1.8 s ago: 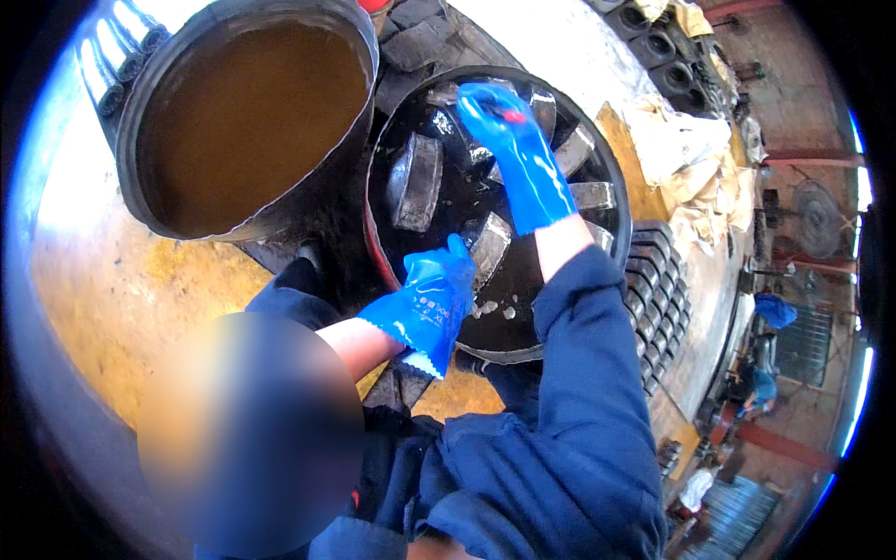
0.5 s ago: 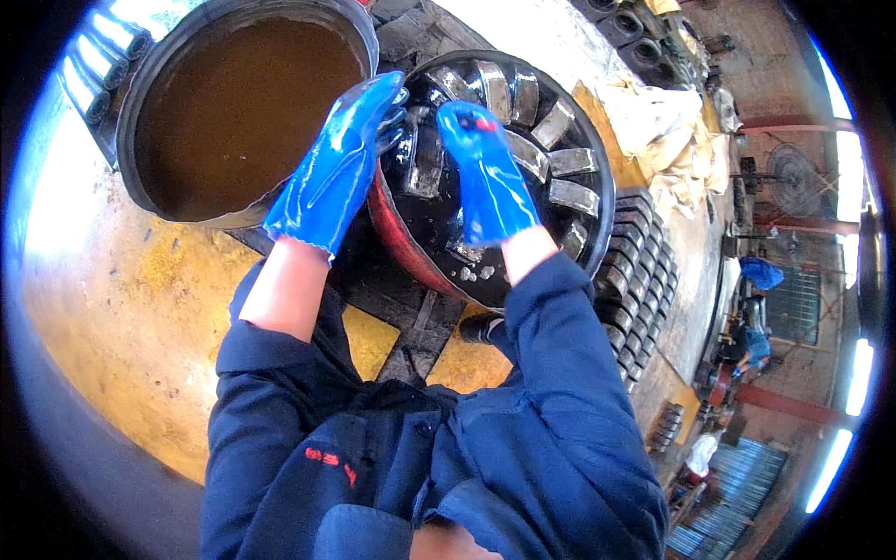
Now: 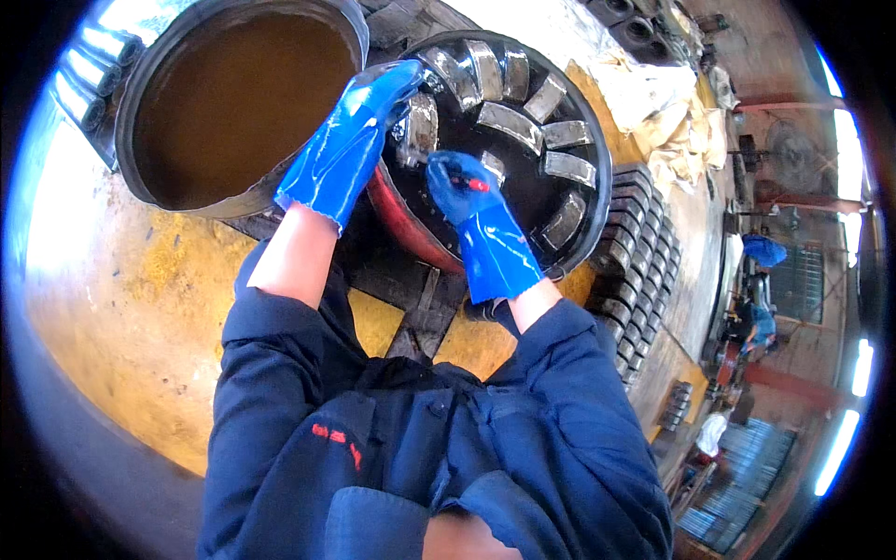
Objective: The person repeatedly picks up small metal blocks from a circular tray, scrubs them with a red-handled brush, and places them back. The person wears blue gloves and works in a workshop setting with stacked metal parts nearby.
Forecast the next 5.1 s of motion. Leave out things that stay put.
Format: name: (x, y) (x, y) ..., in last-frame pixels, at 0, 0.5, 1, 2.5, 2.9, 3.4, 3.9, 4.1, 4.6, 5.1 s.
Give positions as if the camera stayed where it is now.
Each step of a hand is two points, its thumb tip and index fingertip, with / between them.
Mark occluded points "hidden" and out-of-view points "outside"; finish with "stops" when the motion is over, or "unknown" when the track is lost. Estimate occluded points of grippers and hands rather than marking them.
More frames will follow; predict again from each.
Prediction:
red-handled brush: (455, 179) (432, 182) (451, 132) (470, 147) (438, 89) (437, 183) (530, 222) (497, 218) (532, 191) (518, 183)
left hand: (397, 62)/(400, 64) (401, 60)/(401, 59) (403, 58)/(405, 59) (411, 49)/(414, 48) (402, 47)/(403, 41) (409, 58)/(415, 61) (479, 106)/(497, 124) (478, 111)/(495, 127) (472, 107)/(475, 124) (491, 133)/(489, 150)
right hand: (430, 166)/(430, 163) (419, 197)/(428, 205) (434, 129)/(436, 118) (453, 147)/(454, 134) (421, 87)/(421, 88) (426, 175)/(426, 167) (513, 217)/(512, 223) (488, 221)/(490, 224) (528, 180)/(518, 181) (520, 179)/(511, 184)

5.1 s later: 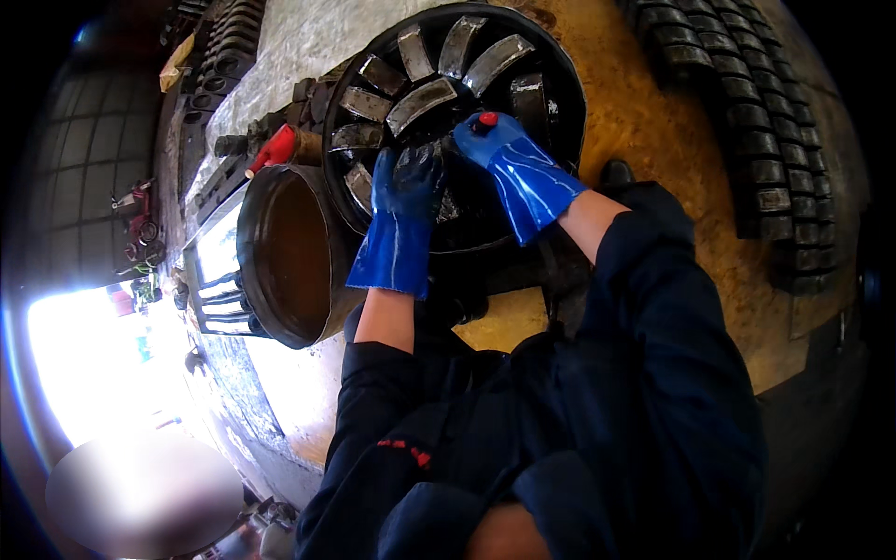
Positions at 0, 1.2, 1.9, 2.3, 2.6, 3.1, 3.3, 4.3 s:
red-handled brush: (466, 134) (463, 131) (471, 120) (463, 138) (460, 117) (480, 126) (458, 118) (457, 124)
curved metal block: (444, 196) (436, 176) (443, 168) (433, 175) (435, 173) (437, 181) stops
left hand: (381, 154)/(418, 144) (472, 186)/(446, 152) (475, 166)/(462, 142) (464, 181)/(428, 149) (469, 178)/(449, 144) (452, 175)/(419, 145) (441, 162)/(417, 131) (381, 136)/(413, 125)
right hand: (457, 134)/(467, 139) (454, 138)/(468, 134) (452, 131)/(458, 141) (459, 150)/(474, 143) (444, 131)/(454, 138) (468, 140)/(481, 135) (441, 130)/(446, 137) (448, 127)/(435, 120)

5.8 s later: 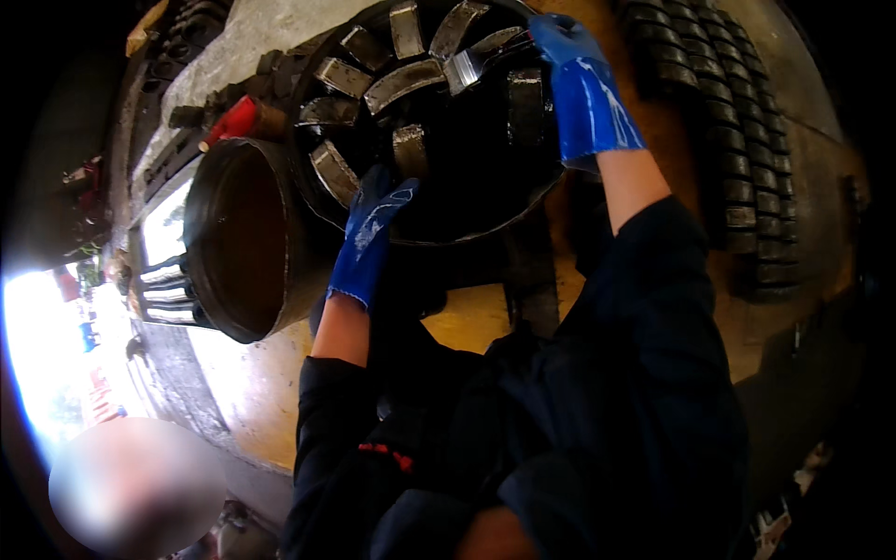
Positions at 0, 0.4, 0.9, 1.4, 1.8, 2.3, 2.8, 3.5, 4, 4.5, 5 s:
curved metal block: (409, 151) (399, 163) (402, 153) (402, 153) (402, 153) (401, 150) (430, 151) (404, 157) (396, 158) (396, 154) (383, 163)
thin bent metal rod tool: hidden (533, 189) (533, 180) (471, 160) (435, 159) (455, 123) (461, 151) (470, 160) (493, 162) (491, 152) (453, 163)
left hand: (410, 181)/(375, 164) (410, 187)/(377, 167) (414, 191)/(424, 185) (406, 160)/(432, 153) (393, 153)/(415, 154) (432, 171)/(388, 157) (453, 181)/(410, 158) (428, 186)/(382, 165) (419, 188)/(380, 171) (413, 187)/(384, 168) (402, 190)/(367, 164)
right hand: (532, 26)/(534, 30) (542, 146)/(565, 134) (547, 156)/(558, 154) (495, 172)/(503, 153) (459, 171)/(447, 144) (476, 135)/(480, 137) (484, 162)/(485, 159) (492, 160)/(499, 158) (501, 169)/(506, 162) (503, 163)/(505, 160) (471, 161)/(487, 168)

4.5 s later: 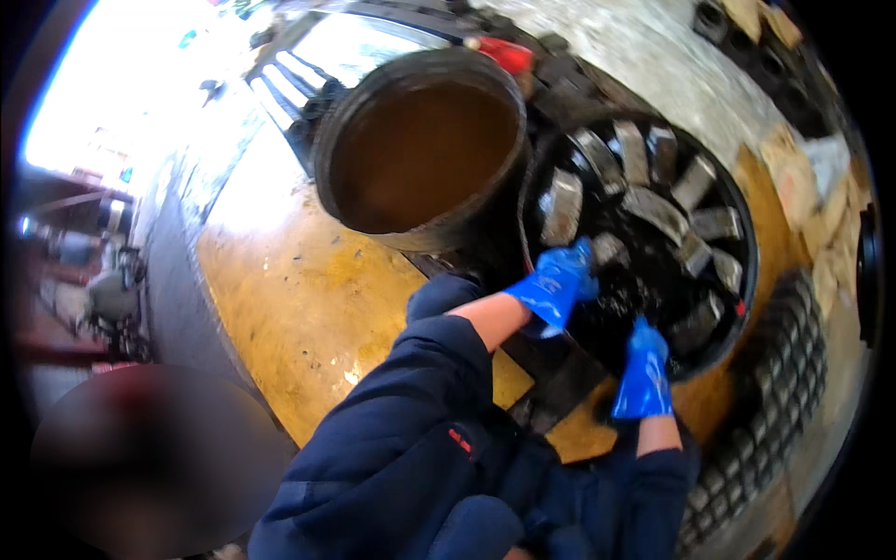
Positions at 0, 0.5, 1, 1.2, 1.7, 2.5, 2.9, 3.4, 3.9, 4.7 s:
thin bent metal rod tool: (638, 311) (618, 294) (614, 302) (620, 311) (599, 307) (597, 305) (609, 320) (600, 310) (601, 310) (615, 355)
left hand: (590, 283)/(584, 245) (591, 283)/(586, 235) (588, 279)/(578, 232) (593, 282)/(581, 234) (565, 267)/(591, 259) (589, 267)/(574, 228) (604, 270)/(593, 239) (598, 265)/(581, 234) (596, 270)/(579, 233) (604, 265)/(581, 230)
right hand: (638, 327)/(637, 324) (632, 309)/(628, 320) (616, 319)/(616, 323) (626, 324)/(629, 330) (617, 331)/(614, 328) (614, 330)/(612, 327) (616, 340)/(614, 338) (607, 337)/(606, 333) (617, 331)/(615, 334) (613, 368)/(626, 350)

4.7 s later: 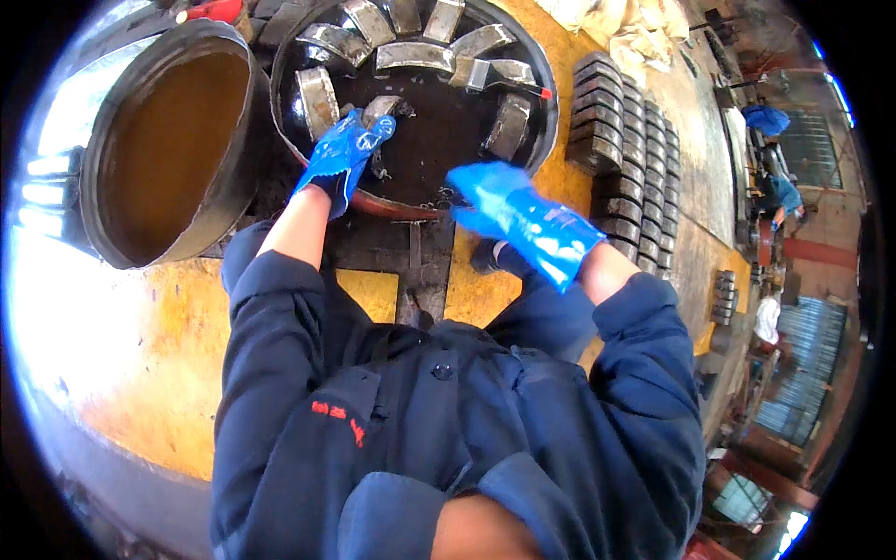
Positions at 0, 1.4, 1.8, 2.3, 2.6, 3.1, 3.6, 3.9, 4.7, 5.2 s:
red-handled brush: (497, 80) (415, 144) (418, 130) (423, 135) (432, 113) (411, 157) (430, 157) (417, 152) (434, 155) (418, 133)
curved metal block: (384, 115) (377, 129) (372, 126) (371, 125) (348, 126) (370, 126) (387, 126) (377, 123) (379, 114) (378, 116)
left hand: (392, 122)/(355, 108) (368, 115)/(364, 109) (354, 106)/(367, 116) (351, 106)/(370, 119) (328, 110)/(340, 116) (338, 137)/(349, 108) (355, 135)/(371, 107) (353, 126)/(367, 104) (358, 135)/(383, 115) (353, 137)/(376, 118)
right hand: (459, 208)/(460, 186) (402, 151)/(409, 152) (410, 123)/(402, 119) (416, 123)/(407, 122) (429, 110)/(428, 124) (424, 139)/(408, 144) (435, 150)/(425, 147) (410, 146)/(416, 158) (425, 153)/(431, 156) (447, 131)/(436, 131)

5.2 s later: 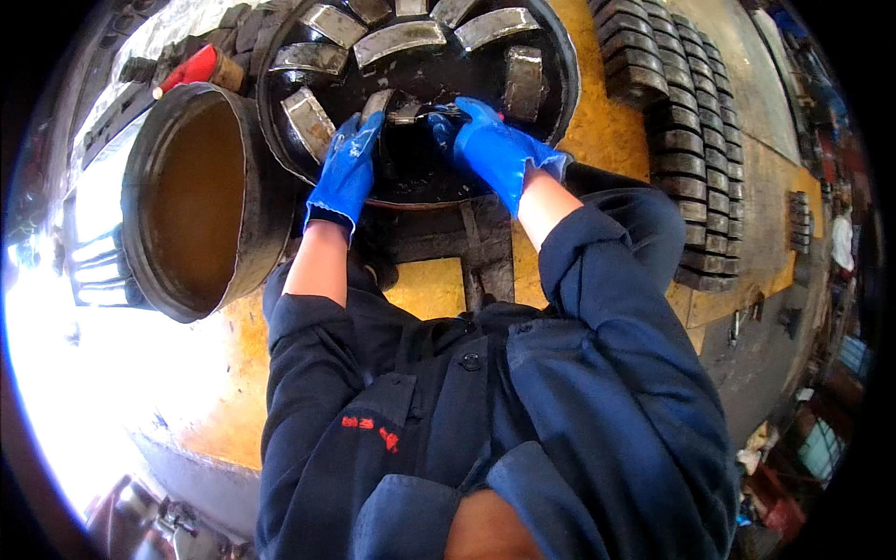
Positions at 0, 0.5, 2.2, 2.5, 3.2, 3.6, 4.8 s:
red-handled brush: (434, 112) (412, 139) (432, 129) (425, 118) (393, 137) (405, 124) (425, 126)
left hand: (361, 141)/(378, 114) (383, 130)/(390, 108) (372, 116)/(357, 108) (361, 127)/(363, 108) (364, 124)/(366, 107) (389, 121)/(379, 102) (377, 127)/(370, 107)
right hand: (461, 102)/(451, 105) (411, 152)/(407, 142) (449, 122)/(435, 118) (414, 126)/(407, 122) (405, 159)/(401, 152) (408, 148)/(408, 139) (413, 133)/(403, 135)

